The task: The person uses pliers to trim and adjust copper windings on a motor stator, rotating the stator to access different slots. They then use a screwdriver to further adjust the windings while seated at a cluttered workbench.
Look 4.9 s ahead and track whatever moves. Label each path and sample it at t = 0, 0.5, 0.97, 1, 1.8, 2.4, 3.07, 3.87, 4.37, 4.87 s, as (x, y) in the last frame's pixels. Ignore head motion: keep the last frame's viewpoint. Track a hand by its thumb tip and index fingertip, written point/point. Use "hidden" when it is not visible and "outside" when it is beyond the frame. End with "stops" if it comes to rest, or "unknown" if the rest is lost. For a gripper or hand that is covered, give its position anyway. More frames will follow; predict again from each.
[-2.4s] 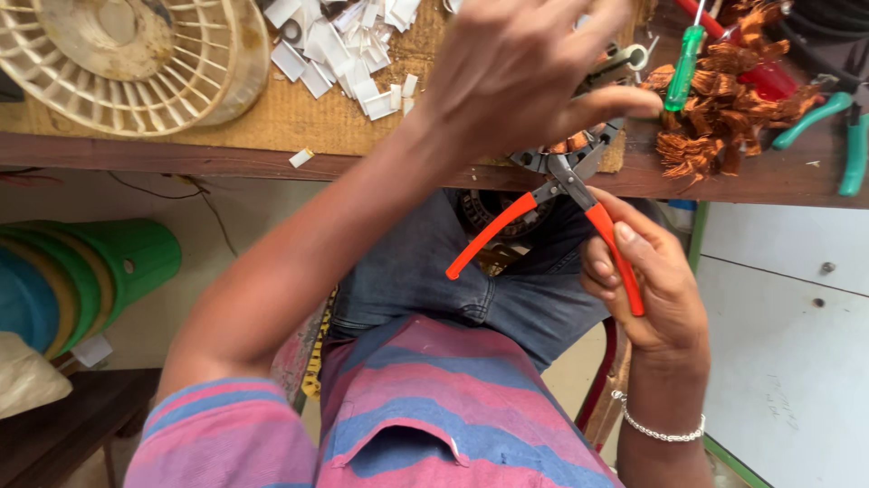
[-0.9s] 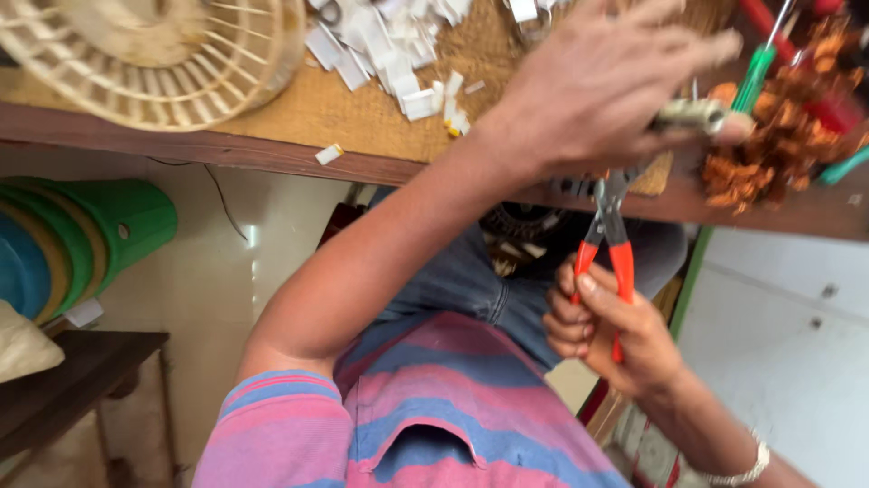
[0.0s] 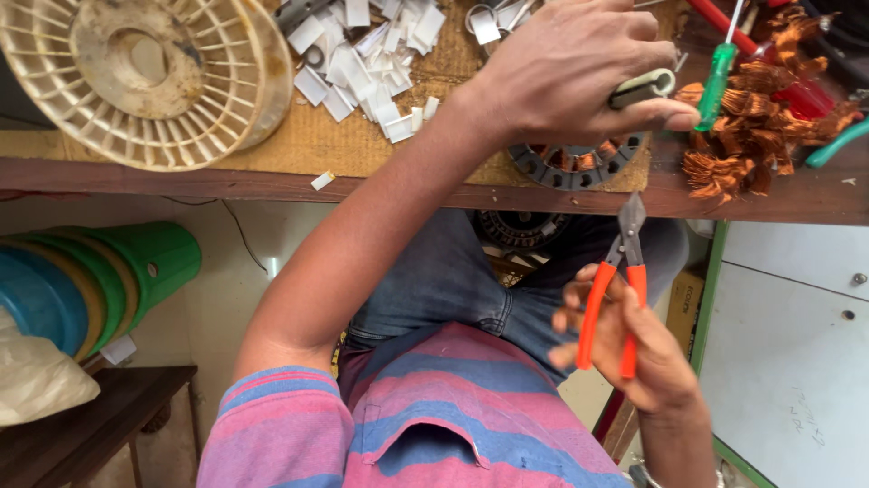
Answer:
orange-handled cutting pliers: (629, 247) (636, 250) (643, 251) (640, 250) (560, 210) (563, 189) (564, 195) (556, 218) (588, 198) (713, 225)
motor stator with copper windings: (577, 125) (576, 99) (576, 99) (576, 99) (576, 99) (569, 111) (550, 107) (550, 107) (563, 124) (567, 103)
left hand: (671, 132)/(645, 73) (565, 268)/(563, 246) (595, 314)/(583, 306) (589, 312)/(576, 307) (589, 148)/(592, 34) (639, 93)/(635, 29) (523, 322)/(495, 332) (594, 185)/(561, 41) (636, 154)/(614, 24) (641, 235)/(611, 201)
right hand: (628, 291)/(580, 285) (651, 303)/(644, 272) (638, 303)/(640, 257) (642, 301)/(647, 256) (595, 259)/(573, 217) (601, 237)/(595, 192) (590, 257)/(580, 205) (563, 274)/(529, 287) (567, 260)/(537, 255) (698, 255)/(636, 263)

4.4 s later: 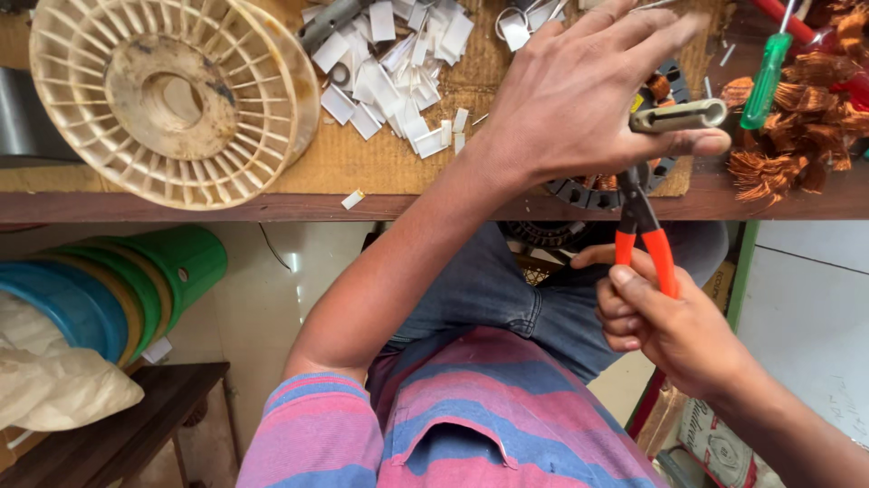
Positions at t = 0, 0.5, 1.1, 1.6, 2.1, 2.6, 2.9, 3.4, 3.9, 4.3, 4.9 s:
orange-handled cutting pliers: (638, 207) (784, 240) (751, 282) (653, 210) (641, 197) (639, 199) (632, 208) (636, 202) (628, 217) (636, 220) (731, 251)
motor stator with copper windings: (614, 133) (617, 109) (617, 109) (635, 113) (612, 106) (617, 101) (617, 101) (617, 101) (626, 124) (651, 124) (674, 108)
left hand: (697, 166)/(672, 23) (708, 263)/(673, 225) (663, 341)/(622, 329) (730, 78)/(703, 12) (718, 83)/(679, 46) (751, 150)/(725, 24) (560, 319)/(531, 313) (634, 336)/(599, 334) (728, 144)/(729, 48) (733, 113)/(719, 6) (708, 274)/(691, 253)
right hand: (615, 273)/(582, 266) (766, 274)/(693, 278) (775, 325)/(763, 278) (702, 242)/(672, 214) (696, 228)/(681, 187) (727, 231)/(652, 203) (685, 271)/(650, 211) (664, 251)/(589, 264) (642, 289)/(591, 287) (614, 292)/(582, 275) (763, 294)/(676, 255)

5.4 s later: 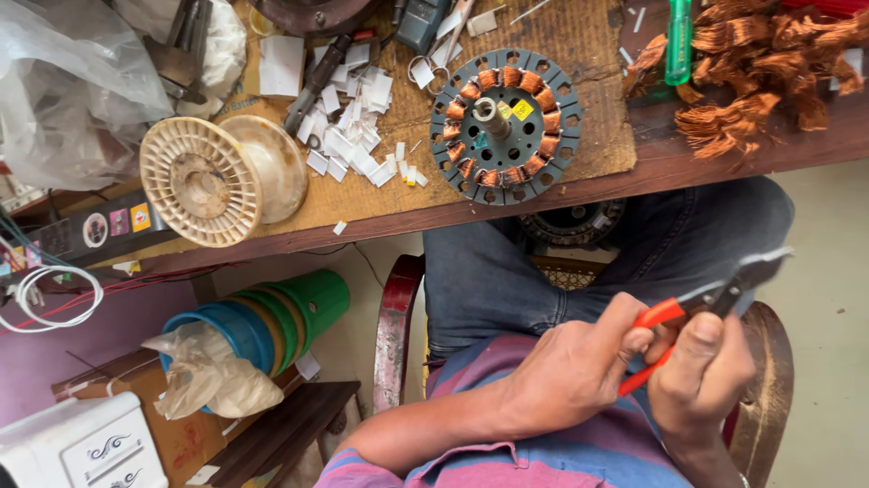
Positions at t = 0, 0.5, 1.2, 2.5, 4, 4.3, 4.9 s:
orange-handled cutting pliers: (724, 296) (689, 266) (551, 229) (589, 249) (542, 225) (531, 220) (526, 214)
motor stator with copper windings: (505, 127) (505, 127) (500, 126) (517, 132) (519, 143) (514, 145) (488, 133)
left hand: (644, 339)/(638, 324) (593, 303)/(598, 286) (549, 132)/(536, 57) (571, 142)/(582, 40) (547, 131)/(550, 72) (555, 119)/(550, 59) (497, 331)/(481, 336)
right hand: (708, 314)/(669, 311) (699, 313)/(697, 262) (590, 254)/(577, 231) (619, 299)/(616, 261) (576, 244)/(565, 209) (566, 249)/(555, 207) (569, 269)/(571, 212)

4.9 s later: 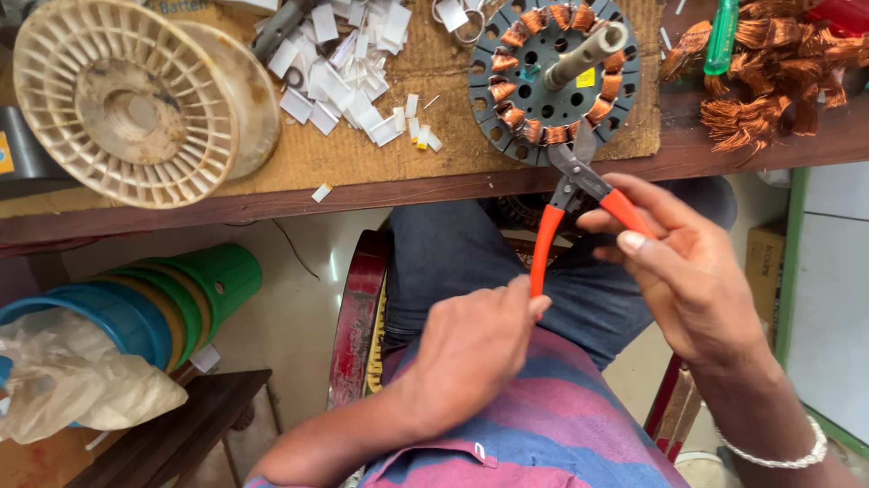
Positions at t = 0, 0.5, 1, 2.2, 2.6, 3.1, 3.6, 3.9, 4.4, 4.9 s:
orange-handled cutting pliers: (580, 176) (581, 182) (596, 180) (719, 240) (628, 206) (593, 175) (577, 170) (582, 162) (593, 157) (584, 168)
motor stator with copper windings: (554, 81) (554, 81) (570, 87) (590, 83) (590, 83) (569, 84) (569, 81) (548, 65) stops
left hand: (544, 302)/(514, 307) (605, 293)/(563, 282) (669, 85)/outside (643, 277)/(645, 264) (646, 195)/(609, 64) (638, 50)/(624, 7) (651, 71)/outside (531, 238)/(488, 248) (594, 298)/(566, 282) (641, 108)/outside
right hand: (633, 237)/(614, 179) (611, 243)/(564, 256) (594, 265)/(568, 262) (751, 266)/(740, 220) (678, 250)/(661, 213) (639, 205)/(624, 168) (629, 194)/(603, 161) (644, 233)/(617, 176) (622, 217)/(577, 208) (595, 243)/(561, 264)

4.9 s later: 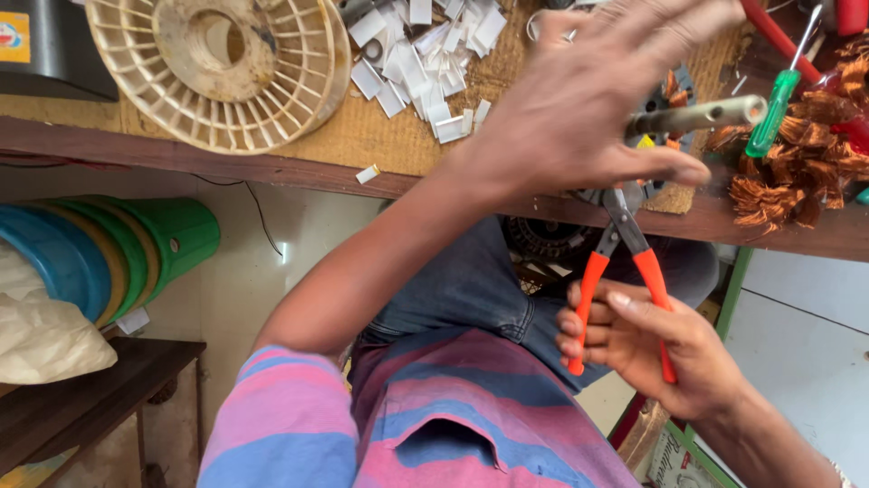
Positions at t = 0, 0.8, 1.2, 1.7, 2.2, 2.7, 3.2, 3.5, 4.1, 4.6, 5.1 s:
orange-handled cutting pliers: (621, 221) (637, 232) (740, 268) (788, 285) (634, 254) (645, 229) (626, 242) (635, 219) (611, 223) (595, 232) (683, 241)
motor stator with copper windings: (631, 125) (651, 130) (666, 133) (666, 133) (666, 133) (624, 138) (615, 157) (603, 123) (603, 123) (600, 140) (631, 153)
left hand: (722, 183)/outside (708, 156)/(689, 49) (705, 234)/(683, 169) (684, 312)/(666, 326) (717, 209)/(730, 101) (704, 138)/(700, 73) (722, 144)/(712, 61) (600, 248)/(540, 245) (582, 350)/(568, 339) (714, 191)/(753, 14) (721, 181)/(708, 77)
right hand: (619, 293)/(575, 306) (604, 285)/(587, 265) (703, 290)/(663, 276) (806, 317)/(767, 280) (673, 295)/(651, 260) (680, 258)/(668, 219) (670, 268)/(653, 229) (704, 287)/(675, 225) (645, 274)/(582, 275) (600, 301)/(563, 304) (681, 289)/(631, 284)

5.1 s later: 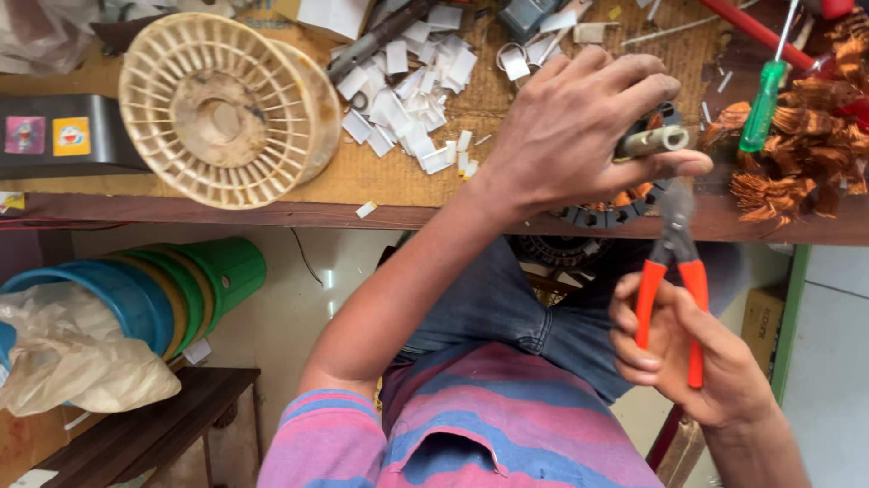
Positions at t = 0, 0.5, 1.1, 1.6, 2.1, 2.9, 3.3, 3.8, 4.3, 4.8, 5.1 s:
orange-handled cutting pliers: (675, 240) (744, 270) (719, 303) (606, 254) (630, 235) (615, 220) (632, 222) (624, 226) (599, 236) (628, 237) (678, 254)
motor stator with copper windings: (614, 156) (604, 141) (604, 141) (604, 141) (610, 137) (601, 132) (605, 124) (605, 124) (598, 143) (615, 142) (613, 157)
left hand: (690, 179)/(664, 76) (622, 288)/(613, 252) (625, 346)/(595, 357) (676, 167)/(675, 62) (678, 118)/(664, 42) (711, 145)/(684, 63) (562, 315)/(529, 321) (601, 364)/(576, 367) (703, 151)/(657, 48) (701, 151)/(654, 76) (717, 183)/(713, 81)
right hand: (680, 290)/(629, 289) (727, 301)/(661, 280) (732, 347)/(725, 308) (641, 295)/(625, 253) (681, 277)/(653, 240) (666, 256)/(641, 221) (678, 284)/(656, 225) (653, 272)/(595, 272) (603, 306)/(571, 313) (627, 287)/(620, 261) (666, 296)/(635, 283)

